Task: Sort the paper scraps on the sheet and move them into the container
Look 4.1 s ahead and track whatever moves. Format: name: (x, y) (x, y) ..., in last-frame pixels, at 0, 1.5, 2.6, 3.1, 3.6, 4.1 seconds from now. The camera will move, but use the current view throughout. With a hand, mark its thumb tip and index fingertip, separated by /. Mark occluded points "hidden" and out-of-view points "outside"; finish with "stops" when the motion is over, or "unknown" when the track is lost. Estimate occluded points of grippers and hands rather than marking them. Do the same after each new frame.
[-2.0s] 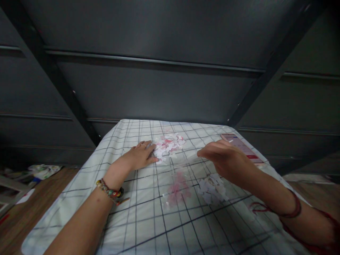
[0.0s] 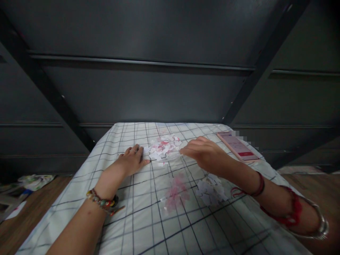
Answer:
translucent plastic scraper card: (177, 156) (188, 155) (187, 156) (189, 159) (188, 153) (188, 156)
left hand: (148, 159)/(142, 148) (153, 160)/(146, 146) (161, 164)/(169, 161) (161, 166)/(171, 165) stops
right hand: (191, 151)/(181, 156) (208, 149)/(199, 156) (207, 148)/(195, 156) (210, 151)/(198, 159) (208, 147)/(196, 154) (209, 148)/(199, 157)

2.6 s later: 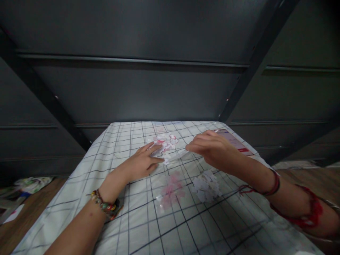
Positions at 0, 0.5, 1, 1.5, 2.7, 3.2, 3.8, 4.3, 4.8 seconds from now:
translucent plastic scraper card: (182, 154) (184, 157) (182, 151) (183, 155) (184, 155) (186, 159) (187, 150) (191, 145) (185, 147)
left hand: (157, 163)/(165, 160) (157, 165)/(167, 163) (156, 164)/(166, 163) (157, 164)/(167, 162) (149, 159)/(161, 153) (146, 158)/(156, 152) (146, 158)/(155, 153) (150, 159)/(159, 155) (150, 159)/(159, 155)
right hand: (201, 146)/(190, 153) (204, 149)/(192, 157) (202, 145)/(191, 152) (203, 145)/(193, 154) (206, 147)/(192, 154) (207, 150)/(192, 156) (205, 143)/(195, 150) (211, 140)/(197, 145) (203, 141)/(192, 147)

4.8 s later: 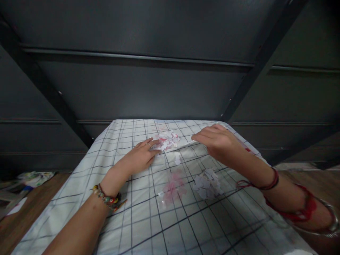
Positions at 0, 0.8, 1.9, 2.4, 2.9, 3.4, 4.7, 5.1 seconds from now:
translucent plastic scraper card: (188, 145) (189, 145) (188, 144) (190, 147) (193, 141) (196, 146) (176, 144) (176, 148)
left hand: (153, 156)/(161, 152) (154, 157)/(162, 153) (149, 156)/(163, 150) (150, 156)/(162, 152) (152, 157)/(163, 153) (154, 157)/(165, 154) (147, 148)/(152, 142) (146, 149)/(151, 143)
right hand: (207, 139)/(195, 144) (207, 139)/(196, 144) (208, 140)/(196, 146) (210, 139)/(198, 145) (214, 136)/(198, 137) (217, 138)/(202, 140) (191, 139)/(175, 138) (197, 146)/(177, 146)

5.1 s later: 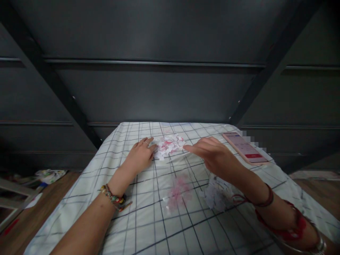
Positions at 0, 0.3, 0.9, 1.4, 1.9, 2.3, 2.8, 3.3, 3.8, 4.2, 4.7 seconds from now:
translucent plastic scraper card: (182, 153) (183, 159) (190, 155) (223, 158) (249, 197) (255, 208) (268, 211) (260, 207) outside outside (235, 195)
pile of white paper scraps: (218, 193) (218, 193) (218, 193) (218, 193) (232, 205) (244, 213) (248, 219) (251, 231) outside hidden hidden
left hand: (151, 152)/(156, 146) (151, 152)/(157, 147) (155, 151)/(159, 146) (183, 173)/(189, 168) (194, 181)/(196, 174) (206, 226)/(210, 179) (209, 227)/(215, 184) (204, 232)/(212, 184) (205, 231)/(215, 186) (211, 234)/(219, 184) (162, 219)/(169, 166)
right hand: (204, 151)/(182, 150) (206, 156)/(184, 156) (215, 152)/(192, 151) (250, 157)/(235, 158) (289, 194)/(258, 193) (293, 194)/(268, 202) (323, 217)/(283, 207) (298, 210)/(270, 210) outside unknown

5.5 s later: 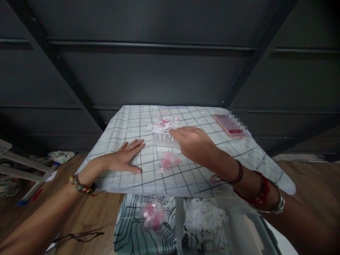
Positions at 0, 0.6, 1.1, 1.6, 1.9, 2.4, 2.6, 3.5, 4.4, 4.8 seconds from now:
translucent plastic scraper card: (166, 139) (178, 139) (167, 154) (143, 180) (133, 193) (137, 192) (158, 163) (184, 118) (169, 118) (174, 118)
pile of pink scraps: (169, 161) (169, 161) (167, 164) (149, 186) (137, 203) (131, 229) (131, 229) hidden hidden hidden
right hand: (181, 136)/(172, 138) (197, 136)/(185, 138) (183, 152)/(173, 150) (161, 174)/(151, 180) (155, 188)/(145, 194) (162, 187)/(148, 187) (178, 157)/(166, 155) (196, 112)/(189, 113) (183, 111)/(176, 116) (190, 113)/(182, 117)

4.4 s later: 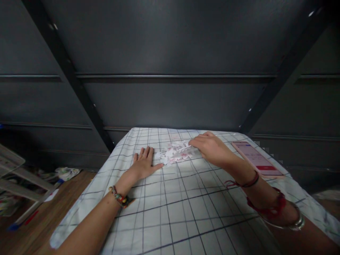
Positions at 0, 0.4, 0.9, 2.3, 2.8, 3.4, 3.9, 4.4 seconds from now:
translucent plastic scraper card: (183, 151) (190, 152) (201, 152) (205, 157) (206, 159) (206, 158) (212, 157) (210, 160)
pile of mixed pink and white scraps: (174, 153) (176, 153) (178, 153) (182, 152) stops
left hand: (164, 164)/(153, 149) (166, 165)/(157, 148) (168, 167)/(161, 149) unknown
right hand: (201, 144)/(191, 149) (210, 148)/(199, 151) (219, 151)/(207, 153) (228, 152)/(217, 157) (229, 153)/(218, 159) (231, 153)/(219, 159) (232, 153)/(219, 158) (229, 152)/(220, 159)

